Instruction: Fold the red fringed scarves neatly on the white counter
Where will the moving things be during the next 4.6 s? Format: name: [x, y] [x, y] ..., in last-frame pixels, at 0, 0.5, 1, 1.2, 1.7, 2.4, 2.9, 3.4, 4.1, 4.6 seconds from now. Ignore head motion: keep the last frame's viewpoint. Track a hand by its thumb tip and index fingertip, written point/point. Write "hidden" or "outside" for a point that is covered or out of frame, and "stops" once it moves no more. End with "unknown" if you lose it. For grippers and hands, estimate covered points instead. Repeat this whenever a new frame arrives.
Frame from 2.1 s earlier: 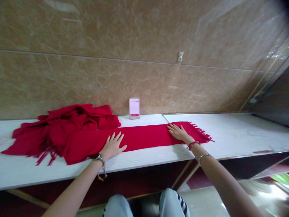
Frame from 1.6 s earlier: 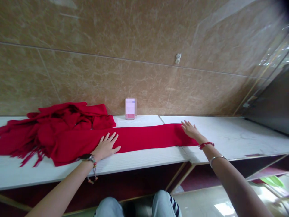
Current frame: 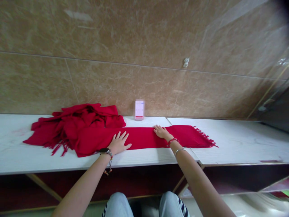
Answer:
red fringed scarf: [138, 137] [136, 138] [139, 140] [135, 139] [137, 139] [137, 139] [140, 137] [141, 137] [141, 136] [144, 138]
right hand: [155, 131]/[153, 128] [143, 136]/[141, 130] [142, 137]/[140, 132] [142, 137]/[140, 132] [142, 137]/[140, 132] [142, 136]/[140, 131] [163, 137]/[159, 133] [158, 140]/[156, 132] [188, 140]/[183, 136] [157, 148]/[152, 141]

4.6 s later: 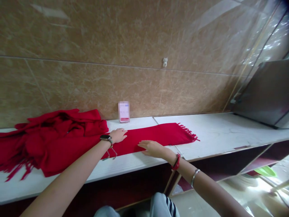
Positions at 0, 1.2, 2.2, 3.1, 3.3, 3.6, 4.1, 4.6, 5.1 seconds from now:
red fringed scarf: [128, 143] [128, 141] [131, 136] [134, 138] [135, 139] [135, 138] [134, 135] [132, 137] [132, 137]
left hand: [126, 136]/[128, 132] [131, 129]/[131, 130] [138, 121]/[137, 124] [176, 117]/[174, 119] [176, 121]/[174, 123] [175, 119]/[174, 121] [179, 125]/[181, 121] [180, 133]/[182, 129] [178, 130]/[180, 126]
right hand: [142, 152]/[137, 145] [141, 148]/[141, 150] [146, 141]/[145, 144] [195, 133]/[188, 129] [194, 136]/[187, 133] [194, 134]/[188, 130] [193, 135]/[185, 131] [195, 137]/[187, 132] [184, 132]/[180, 129]

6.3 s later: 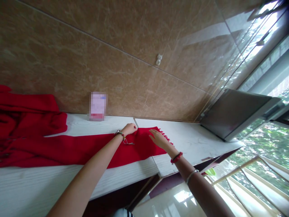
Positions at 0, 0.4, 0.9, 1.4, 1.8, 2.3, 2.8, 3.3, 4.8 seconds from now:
red fringed scarf: [90, 147] [87, 147] [90, 148] [93, 145] [89, 144] [89, 144] [89, 144] [88, 145] [108, 147]
left hand: [136, 129]/[136, 130] [136, 129]/[136, 131] [135, 127]/[135, 129] [138, 145]/[138, 134] [134, 145]/[134, 136] [134, 145]/[134, 137] [134, 148]/[135, 139] [134, 148]/[134, 139] [37, 137]/[44, 135]
right hand: [150, 135]/[148, 131] [147, 129]/[145, 130] [147, 128]/[145, 126] [145, 137]/[145, 131] [147, 137]/[146, 132] [164, 134]/[164, 128] [164, 146]/[159, 143] [141, 141]/[139, 134] [115, 145]/[110, 143]

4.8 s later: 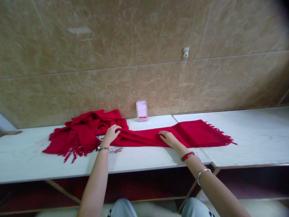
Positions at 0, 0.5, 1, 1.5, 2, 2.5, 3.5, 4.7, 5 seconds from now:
red fringed scarf: [156, 137] [164, 132] [170, 132] [169, 132] [168, 133] [167, 132] [166, 131] [161, 135] [163, 133]
left hand: [120, 131]/[122, 130] [132, 143]/[134, 133] [140, 140]/[144, 136] [138, 135]/[142, 129] [146, 141]/[150, 135] [143, 135]/[146, 130] [149, 135]/[153, 128] [124, 140]/[130, 134] [130, 141]/[135, 136]
right hand: [161, 136]/[157, 134] [156, 146]/[149, 136] [159, 137]/[154, 134] [157, 144]/[152, 134] [160, 134]/[157, 131] [163, 140]/[156, 132] [161, 137]/[158, 135] [162, 143]/[156, 142] [162, 142]/[157, 142]

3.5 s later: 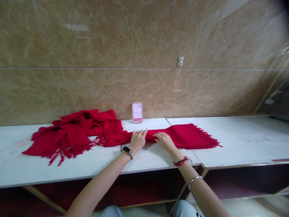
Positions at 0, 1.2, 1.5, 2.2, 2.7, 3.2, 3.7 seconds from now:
red fringed scarf: [161, 133] [156, 136] [158, 135] [159, 134] [159, 139] stops
left hand: [144, 137]/[148, 130] [119, 141]/[125, 136] [125, 142]/[130, 138] [121, 151]/[127, 143] [108, 147]/[111, 148] [108, 143]/[113, 141] [107, 147]/[111, 145]
right hand: [155, 138]/[153, 137] [157, 144]/[151, 144] [157, 144]/[152, 143] [158, 142]/[154, 142] [171, 146]/[167, 147] [168, 147]/[160, 144] [164, 151]/[157, 143]

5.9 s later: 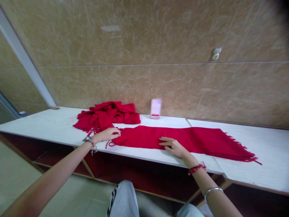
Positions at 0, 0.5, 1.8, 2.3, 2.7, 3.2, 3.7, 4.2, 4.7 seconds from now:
right hand: [166, 147]/[158, 145] [163, 148]/[158, 140] [165, 145]/[159, 143] [165, 145]/[159, 143] [165, 144]/[160, 143] [165, 146]/[158, 142] [164, 142]/[159, 140] [167, 143]/[161, 140] [167, 146]/[160, 143]

